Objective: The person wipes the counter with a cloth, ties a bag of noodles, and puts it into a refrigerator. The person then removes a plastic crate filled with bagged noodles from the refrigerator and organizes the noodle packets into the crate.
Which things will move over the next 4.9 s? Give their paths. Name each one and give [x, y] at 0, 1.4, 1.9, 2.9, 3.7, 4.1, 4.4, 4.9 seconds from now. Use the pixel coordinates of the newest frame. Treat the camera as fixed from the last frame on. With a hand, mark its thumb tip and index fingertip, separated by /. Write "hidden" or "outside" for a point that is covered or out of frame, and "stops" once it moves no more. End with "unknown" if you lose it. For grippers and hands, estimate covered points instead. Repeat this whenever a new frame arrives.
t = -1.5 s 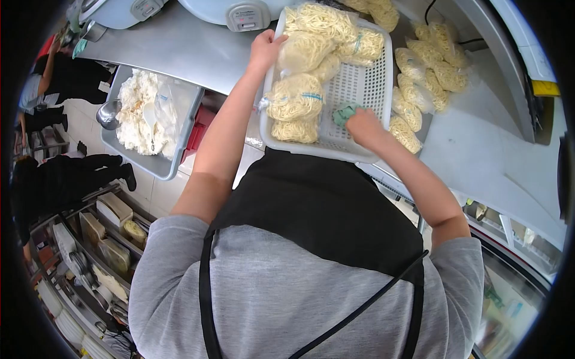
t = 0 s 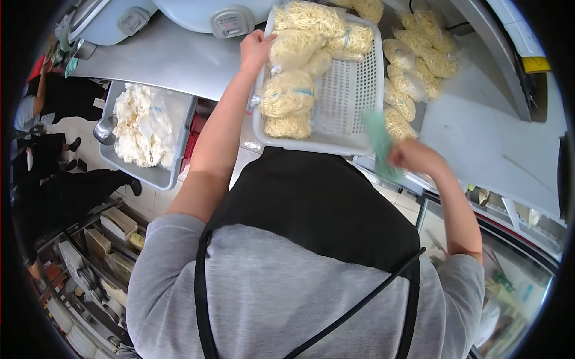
green cleaning cloth: [379, 142] [346, 129] [388, 79] [328, 115] [408, 163] [332, 80] [337, 103] [429, 174]
right hand: [400, 165]/[395, 161] [363, 136]/[355, 136] [391, 68]/[398, 54] [334, 116]/[331, 115] [434, 135]/[432, 129] [333, 108]/[327, 103] [349, 132]/[346, 129] [439, 161]/[442, 160]

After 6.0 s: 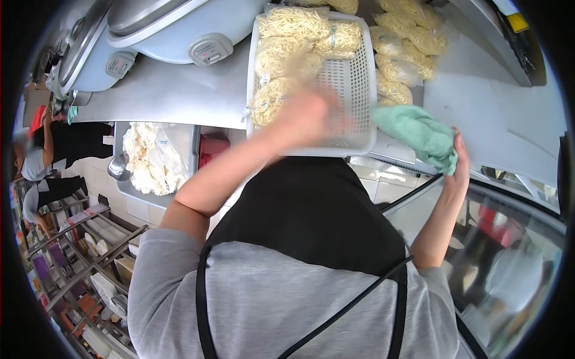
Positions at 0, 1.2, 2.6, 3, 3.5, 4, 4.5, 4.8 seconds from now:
green cleaning cloth: [419, 135] hidden [354, 132] [431, 160] [377, 141] [338, 149] hidden hidden
white perforated plastic crate: [312, 81] [313, 113] [296, 74] [298, 72] [286, 72] stops
left hand: [338, 123]/[336, 107] [309, 184]/[332, 181] [291, 141]/[303, 137] [306, 160]/[307, 146] [233, 189]/[231, 184] [240, 231]/[236, 232] [199, 264]/[203, 264] [157, 249]/[161, 249]
right hand: [459, 134]/[447, 125] [360, 122]/[349, 111] [342, 151]/[340, 134] [429, 164]/[440, 154] [394, 132]/[393, 120] [235, 157]/[239, 162] [169, 121]/[172, 116] [173, 116]/[175, 113]

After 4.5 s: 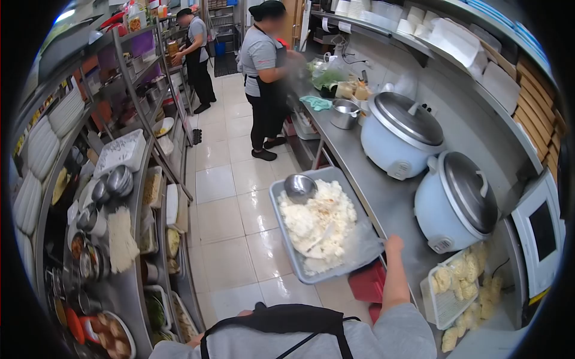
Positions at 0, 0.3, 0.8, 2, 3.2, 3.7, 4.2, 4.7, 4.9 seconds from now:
black and silver pen: hidden hidden hidden hidden [206, 161] [129, 256] [145, 337] hidden hidden
left hand: [256, 310]/[250, 311] [238, 254]/[234, 257] [233, 148]/[232, 144] [362, 81]/[363, 81] [225, 154]/[223, 160] [224, 255]/[221, 266] outside outside outside
right hand: [389, 240]/[391, 240] [390, 240]/[390, 240] [395, 234]/[396, 236] [269, 192]/[267, 199] [194, 167]/[200, 166] [124, 250]/[124, 256] [147, 339]/[151, 338] unknown

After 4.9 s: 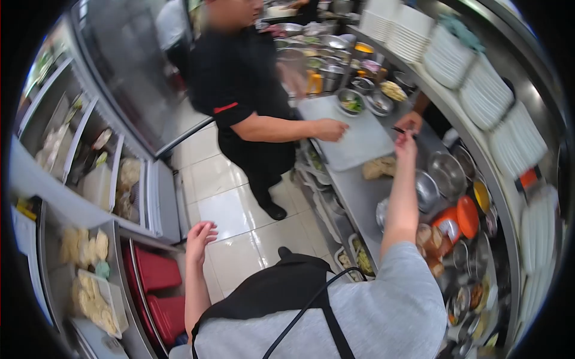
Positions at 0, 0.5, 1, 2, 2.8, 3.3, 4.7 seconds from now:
green cleaning cloth: [102, 269] [102, 269] [102, 269] [123, 266] [128, 352] [148, 317] [124, 348]
left hand: [208, 225]/[212, 224] [176, 237]/[180, 237] [132, 291]/[133, 291] [109, 310]/[104, 310] outside outside [78, 299]/[74, 301]
right hand: [409, 129]/[406, 130] [318, 106]/[318, 107] [137, 121]/[165, 99] [114, 258]/[113, 265] [130, 350]/[130, 351] [136, 319]/[137, 317] [68, 231]/[64, 227]

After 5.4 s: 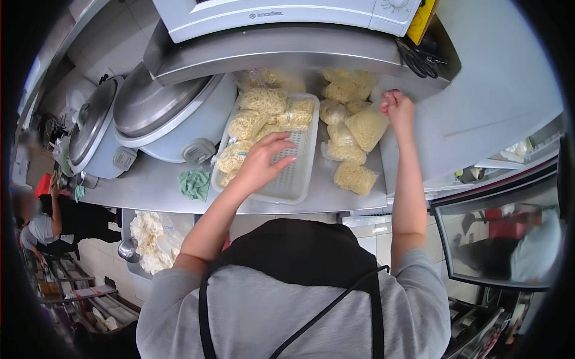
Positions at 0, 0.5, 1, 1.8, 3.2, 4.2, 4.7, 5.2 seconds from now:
white perforated plastic crate: [268, 146] [268, 146] [276, 150] stops
clear bag of yellow noodles: hidden hidden hidden [282, 175] [286, 169] [286, 164] [290, 186] [293, 187]
left hand: [293, 160]/[292, 147] [269, 163]/[267, 151] [229, 167]/[225, 166] [270, 134]/[258, 99] [273, 146]/[274, 149] [262, 146]/[268, 147] [230, 119]/[235, 119] [266, 51]/[266, 54]
right hand: [387, 95]/[383, 96] [379, 108]/[382, 105] [234, 82]/[243, 71] [275, 133]/[277, 138] [314, 140]/[321, 117] [295, 174]/[291, 150] [295, 194]/[287, 180] [312, 181]/[313, 166]

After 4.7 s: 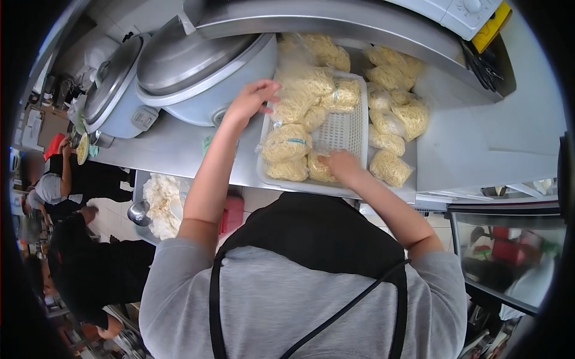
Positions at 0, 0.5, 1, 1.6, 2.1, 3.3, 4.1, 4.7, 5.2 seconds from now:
clear bag of yellow noodles: hidden hidden [367, 88] [320, 159] [319, 168] [362, 139] [327, 133] [335, 132] [339, 137]
clear bag of yellow noodles: hidden hidden hidden [334, 60] [334, 60] [334, 60] [334, 60] [334, 60] [360, 90]
left hand: [277, 86]/[280, 87] [317, 21]/[316, 24] [332, 25]/[343, 30] [321, 135]/[324, 114] [305, 151]/[302, 151] [352, 109]/[352, 107] [288, 89]/[299, 92] [330, 31]/[326, 31] [364, 47]/[364, 49]
right hand: [330, 175]/[323, 160] [357, 167]/[360, 151] [398, 103]/[414, 80] [341, 138]/[345, 136] [342, 142]/[351, 129] [367, 123]/[368, 110] [329, 138]/[330, 123] [341, 141]/[340, 125] [408, 94]/[410, 85]

